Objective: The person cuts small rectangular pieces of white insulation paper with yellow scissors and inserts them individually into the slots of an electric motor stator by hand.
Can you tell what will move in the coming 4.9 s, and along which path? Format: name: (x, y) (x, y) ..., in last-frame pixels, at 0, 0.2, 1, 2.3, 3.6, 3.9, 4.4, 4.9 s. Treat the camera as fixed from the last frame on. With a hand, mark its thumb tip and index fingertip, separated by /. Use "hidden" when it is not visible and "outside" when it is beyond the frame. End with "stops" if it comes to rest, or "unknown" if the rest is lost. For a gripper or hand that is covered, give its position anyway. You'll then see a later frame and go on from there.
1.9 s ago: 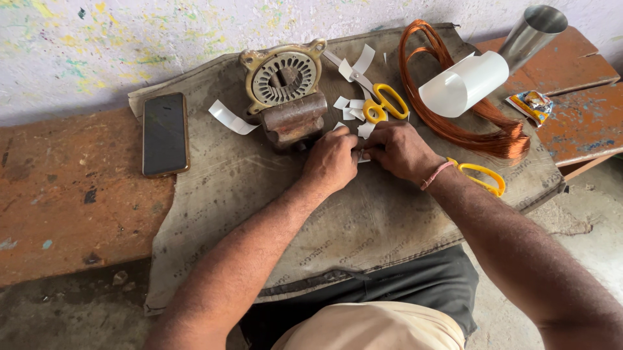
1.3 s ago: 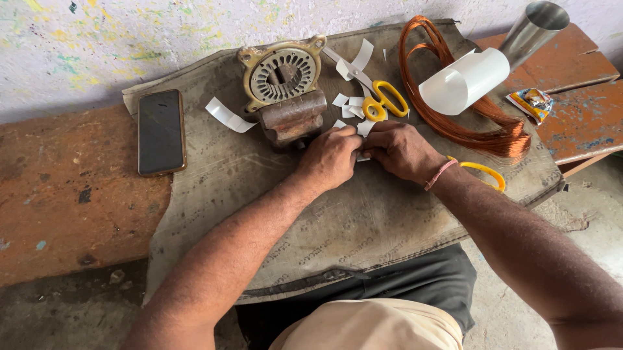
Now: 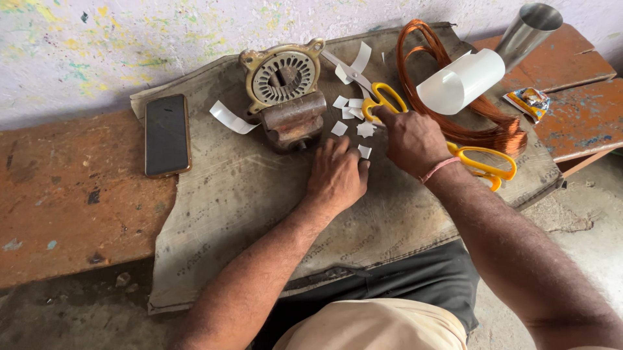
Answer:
yellow-handled scissors: (458, 156) (461, 158) (451, 165) (443, 165) (447, 174) stops
thin white paper sliver: hidden hidden hidden hidden hidden (364, 142) (384, 57) (390, 76)
left hand: (366, 166)/(356, 161) (366, 167)/(355, 163) (366, 171)/(357, 161) (364, 172)/(356, 164) (352, 144)/(349, 129) (362, 145)/(359, 149) (378, 82)/(378, 74) (343, 142)/(362, 107)
right hand: (391, 135)/(380, 114) (394, 128)/(391, 120) (373, 149)/(379, 143) (369, 147)/(376, 142) (382, 155)/(373, 141) (381, 158)/(372, 143) (384, 159)/(380, 149) (388, 163)/(380, 151)

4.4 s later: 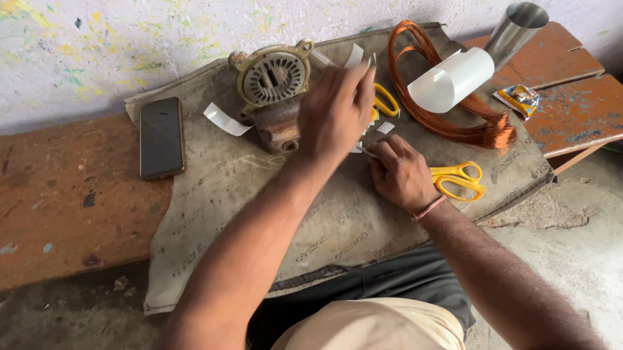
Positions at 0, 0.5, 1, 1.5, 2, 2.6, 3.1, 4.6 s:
yellow-handled scissors: (435, 174) (436, 176) (426, 165) stops
small white insulation paper piece: (356, 148) (356, 148) (356, 148) (350, 150) (351, 151) (354, 148) (341, 141) (307, 108)
thin white paper sliver: (373, 58) (380, 78) stops
left hand: (366, 82)/(365, 75) (335, 142)/(353, 107) (330, 163)/(357, 124) (332, 161)/(347, 142) (336, 158)/(347, 139) (350, 148)/(353, 140) (336, 143)/(336, 136) (269, 120)/(220, 92)
right hand: (375, 158)/(371, 148) (379, 162)/(371, 150) (370, 162)/(359, 152) (372, 164)/(359, 155) (373, 169)/(356, 159) (367, 148)/(365, 138) (352, 138)/(348, 133) (311, 116)/(318, 105)

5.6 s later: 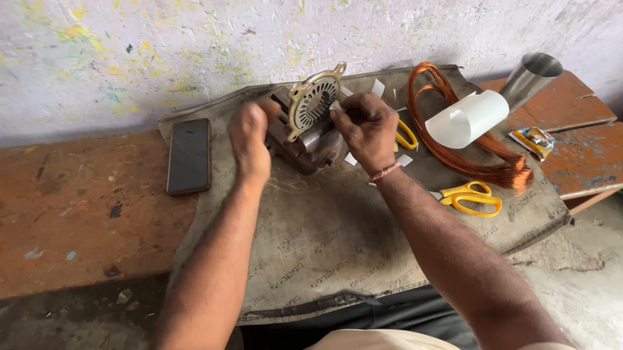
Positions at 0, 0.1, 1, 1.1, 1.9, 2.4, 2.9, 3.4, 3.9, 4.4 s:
left hand: (277, 112)/(278, 106) (276, 94)/(282, 90) (321, 102)/(330, 90) (321, 102)/(330, 91) (320, 100)/(325, 94) stops
right hand: (335, 112)/(342, 107) (333, 111)/(340, 108) (328, 110)/(332, 107) (327, 111)/(330, 108) (328, 108)/(327, 102) (325, 113)/(331, 108) (333, 113)/(336, 107) (334, 110)/(335, 106) (340, 109)/(345, 104) (337, 104)/(344, 103)

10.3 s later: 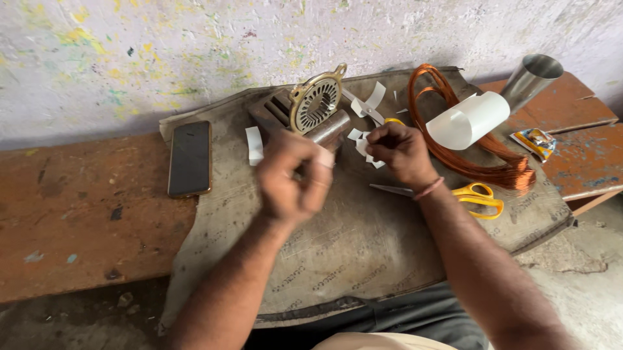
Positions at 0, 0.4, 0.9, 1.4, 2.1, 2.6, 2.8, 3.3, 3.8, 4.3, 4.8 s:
yellow-handled scissors: (454, 195) (454, 195) (454, 195) (454, 195) (476, 197) (477, 197) (480, 197) (487, 207) (448, 190) stops
small white insulation paper piece: (369, 157) (373, 173) (375, 177) stops
left hand: (315, 152)/(315, 151) (367, 171)/(366, 164) (370, 172)/(366, 169) (368, 173)/(362, 168) (366, 175)/(364, 174) (362, 174)/(362, 176) (357, 178)/(362, 178) (373, 182)/(367, 174) (373, 183)/(366, 183) (371, 194)/(364, 188) (369, 195)/(362, 190)
right hand: (367, 152)/(368, 143) (377, 175)/(381, 160) (391, 172)/(392, 162) (377, 175)/(373, 168) (376, 177)/(374, 170) (379, 179)/(374, 174) (391, 177)/(381, 169) (411, 169)/(403, 158) (392, 169)/(396, 168) (383, 177)/(389, 176) (386, 175)/(389, 174)

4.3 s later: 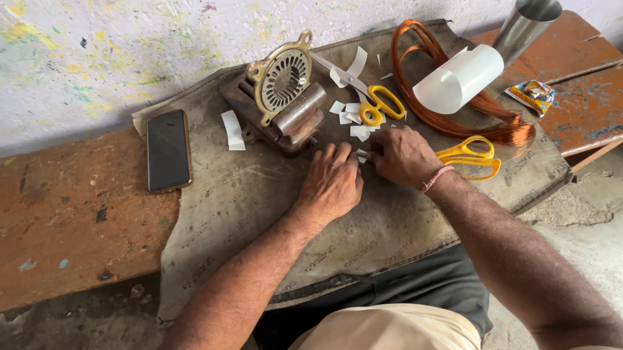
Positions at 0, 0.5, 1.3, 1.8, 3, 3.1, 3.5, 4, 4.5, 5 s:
yellow-handled scissors: (441, 157) (439, 161) (439, 167) (439, 166) (441, 171) (442, 167) stops
left hand: (357, 175)/(350, 169) (356, 176)/(348, 171) (356, 157)/(351, 149) (345, 164)/(347, 138) (352, 160)/(354, 144) (354, 156)/(355, 142) (356, 150)/(355, 138) (357, 155)/(352, 130) (351, 162)/(352, 113) (349, 156)/(344, 108)
right hand: (369, 155)/(376, 153) (372, 153)/(375, 152) (374, 155)/(368, 148) (381, 163)/(364, 152) (384, 173)/(366, 166) (386, 176)/(368, 168) (380, 169)/(373, 157) (367, 153)/(366, 144) (366, 151)/(366, 142) (362, 153)/(358, 144)

